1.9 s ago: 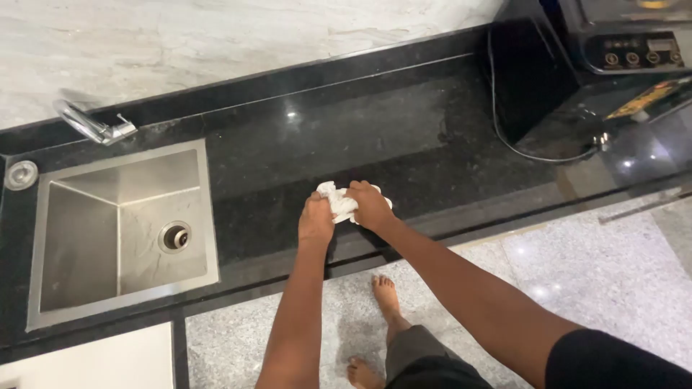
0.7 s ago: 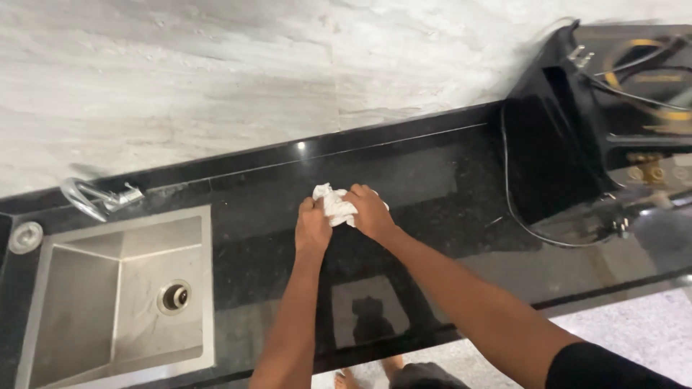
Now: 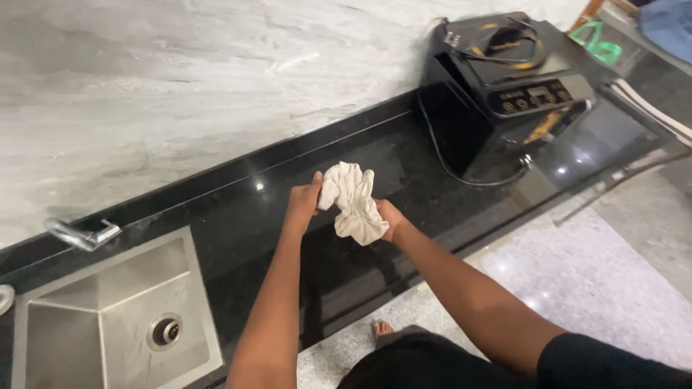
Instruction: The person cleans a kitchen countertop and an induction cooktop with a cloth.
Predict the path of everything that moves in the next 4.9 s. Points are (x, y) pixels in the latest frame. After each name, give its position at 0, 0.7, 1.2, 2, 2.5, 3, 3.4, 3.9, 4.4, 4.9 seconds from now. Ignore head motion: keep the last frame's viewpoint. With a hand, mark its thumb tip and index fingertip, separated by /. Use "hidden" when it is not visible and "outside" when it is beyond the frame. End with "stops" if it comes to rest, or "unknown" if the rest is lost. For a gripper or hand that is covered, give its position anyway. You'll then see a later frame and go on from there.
white cloth: (354, 202) (389, 178) (404, 134) (497, 74) (496, 79) (494, 79) (476, 59) (378, 116) (305, 194) (280, 237)
black and gold induction cooktop: (510, 59) (510, 59) (510, 59) (483, 82) (484, 80) (480, 83) (465, 70) (374, 131) (291, 208) (257, 251)
left hand: (319, 174)/(324, 196) (379, 179)/(377, 169) (378, 106)/(387, 106) (400, 61)/(395, 74) (410, 67)/(399, 75) (410, 73)/(396, 79) (381, 61)/(366, 69) (282, 126)/(268, 133) (210, 198)/(197, 201) (190, 244)/(176, 248)
right hand: (362, 196)/(346, 200) (385, 169)/(383, 165) (412, 120)/(404, 115) (495, 62)/(512, 61) (499, 60)/(502, 76) (498, 61)/(499, 74) (478, 40)/(486, 54) (378, 99)/(381, 109) (301, 177)/(310, 182) (275, 223)/(292, 218)

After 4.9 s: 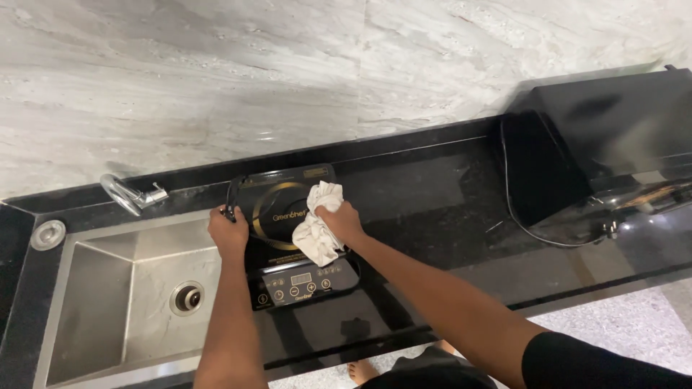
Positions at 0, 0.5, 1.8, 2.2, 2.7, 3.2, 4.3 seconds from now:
white cloth: (319, 225) (318, 229) (357, 216) (484, 154) (666, 113) outside outside
black and gold induction cooktop: (292, 234) (286, 231) (296, 239) (609, 192) stops
black countertop oven: (605, 146) (605, 146) (605, 146) (605, 146) (605, 146) (622, 138) (586, 168)
left hand: (237, 207)/(224, 207) (241, 209)/(229, 207) (290, 201)/(259, 183) (432, 147)/(417, 127) (522, 110)/(498, 95) (515, 114)/(483, 105) (441, 195)/(440, 208)
right hand: (317, 210)/(336, 209) (317, 213)/(336, 212) (356, 200)/(368, 198) (485, 138)/(502, 133) (681, 92)/outside outside outside/(682, 164)

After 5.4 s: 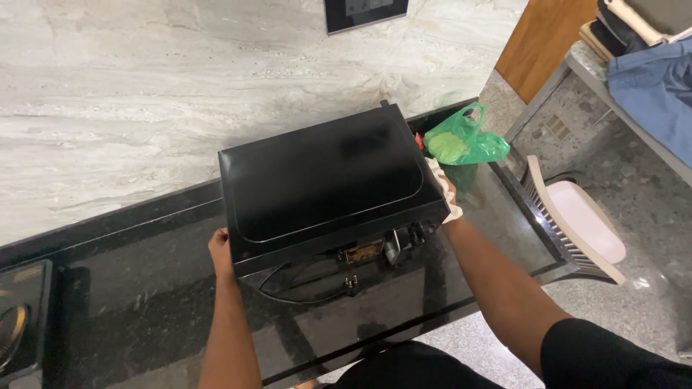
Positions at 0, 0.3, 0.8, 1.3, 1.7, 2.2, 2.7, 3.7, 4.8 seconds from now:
white cloth: (444, 190) (446, 188) (445, 183) (447, 186) (451, 196) (420, 209) (418, 199) (419, 200) (413, 201)
black countertop oven: (330, 197) (332, 193) (332, 190) (333, 192) (341, 198) (314, 213) (322, 210) (325, 215) (319, 216)
left hand: (234, 228)/(235, 231) (242, 228)/(250, 224) (248, 217)/(263, 215) (247, 219)/(261, 217) (237, 252)/(250, 248) (229, 252)/(240, 249) (219, 265)/(227, 263) (221, 272)/(226, 281) (207, 267)/(222, 263)
right hand: (432, 181)/(420, 172) (451, 201)/(423, 185) (455, 171)/(430, 162) (439, 172)/(424, 167) (423, 172)/(409, 167) (407, 189)/(394, 186) (396, 192)/(384, 192) (392, 193)/(383, 191) (382, 199)/(376, 199)

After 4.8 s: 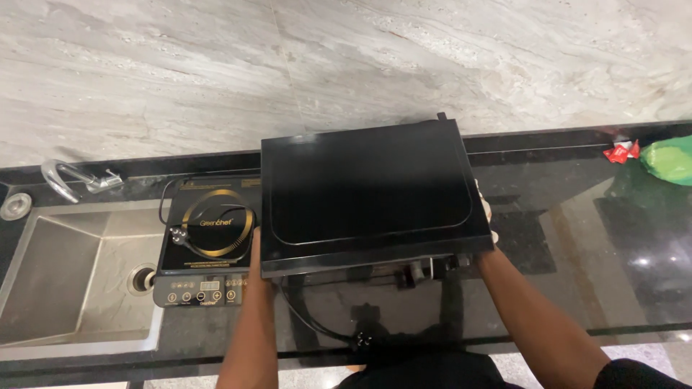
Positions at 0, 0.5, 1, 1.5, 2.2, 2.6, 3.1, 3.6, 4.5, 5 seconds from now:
white cloth: (486, 211) (471, 212) (505, 244) (529, 257) (518, 212) (434, 173) (408, 172) (404, 204) (396, 314) (484, 315)
black countertop oven: (371, 202) (341, 211) (391, 217) stops
left hand: (267, 222)/(280, 223) (231, 250)/(241, 246) (277, 332)/(287, 320) (398, 291)/(401, 287) (406, 311)/(394, 311) (363, 339)/(354, 361) (368, 342)/(374, 341) (372, 344)/(372, 342) (373, 354)/(380, 348) (366, 355)/(378, 350)
right hand: (450, 200)/(443, 198) (471, 203)/(461, 202) (501, 230)/(498, 228) (527, 248)/(534, 233) (514, 209)/(513, 185) (443, 169)/(422, 149) (411, 177)/(396, 158) (399, 204)/(390, 188) (400, 311)/(380, 315) (498, 317)/(472, 327)

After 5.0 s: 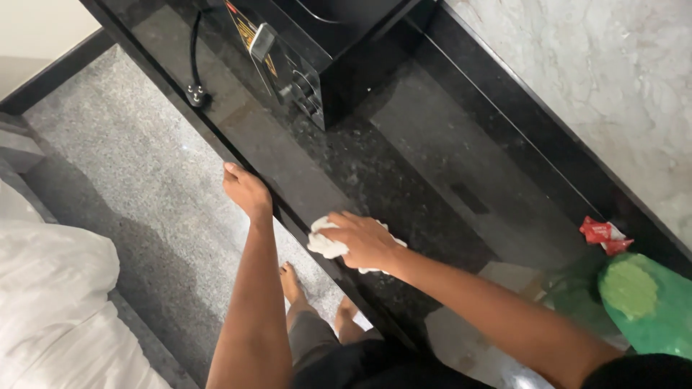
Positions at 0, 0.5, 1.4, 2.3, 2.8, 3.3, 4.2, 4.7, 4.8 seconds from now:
white cloth: (337, 240) (327, 239) (353, 229) (347, 272) (441, 210) (363, 316) (402, 263) (500, 237) (525, 230)
left hand: (229, 164)/(245, 176) (238, 168)/(227, 168) (294, 213)/(279, 197) (299, 239)/(264, 234) (299, 251)/(273, 253) (295, 255)/(271, 253) (326, 253)/(306, 236) (404, 230)/(401, 208) (404, 229)/(399, 208)
right hand: (346, 254)/(319, 235) (334, 250)/(314, 227) (354, 230)/(351, 210) (351, 276)/(346, 254) (431, 198)/(442, 180) (361, 320)/(355, 297) (394, 264)/(399, 248) (487, 232)/(496, 213) (508, 221)/(522, 203)

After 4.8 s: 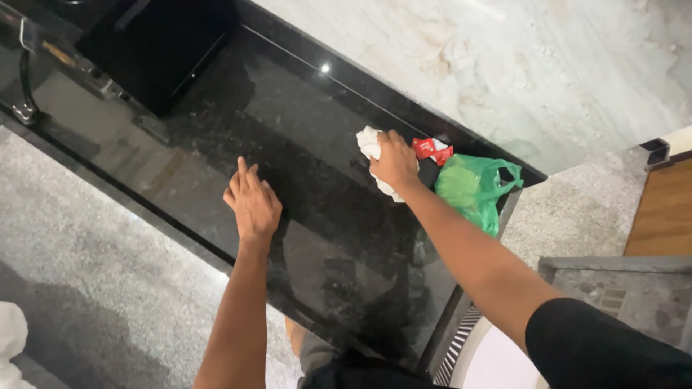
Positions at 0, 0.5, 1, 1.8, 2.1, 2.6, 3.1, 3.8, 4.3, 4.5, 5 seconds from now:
white cloth: (375, 158) (362, 143) (364, 126) (362, 123) (357, 117) (358, 124) (374, 136) stops
red and white wrapper: (431, 150) (431, 150) (438, 125) (428, 134) (409, 122) (407, 95) (509, 120) (467, 169) (462, 156) (462, 154) hidden
green plastic bag: (474, 189) (474, 189) (474, 189) (474, 189) (474, 189) (474, 189) (449, 170) (468, 178) (455, 170) (454, 165) (450, 166)
left hand: (267, 184)/(257, 165) (391, 127)/(394, 109) (445, 129)/(418, 115) (422, 132)/(422, 122) (411, 122)/(405, 116) (406, 91)/(406, 87) (514, 117)/(516, 118) (465, 155)/(473, 151) (461, 142)/(478, 137) (425, 134)/(470, 120) (475, 142)/(485, 150)
right hand: (372, 158)/(379, 138) (362, 161)/(372, 134) (360, 152)/(366, 131) (358, 148)/(362, 125) (351, 143)/(359, 119) (349, 138)/(373, 113) (441, 186)/(471, 189) (504, 172)/(496, 174) (487, 161)/(477, 169) (472, 169)/(481, 170) (449, 161)/(473, 156)

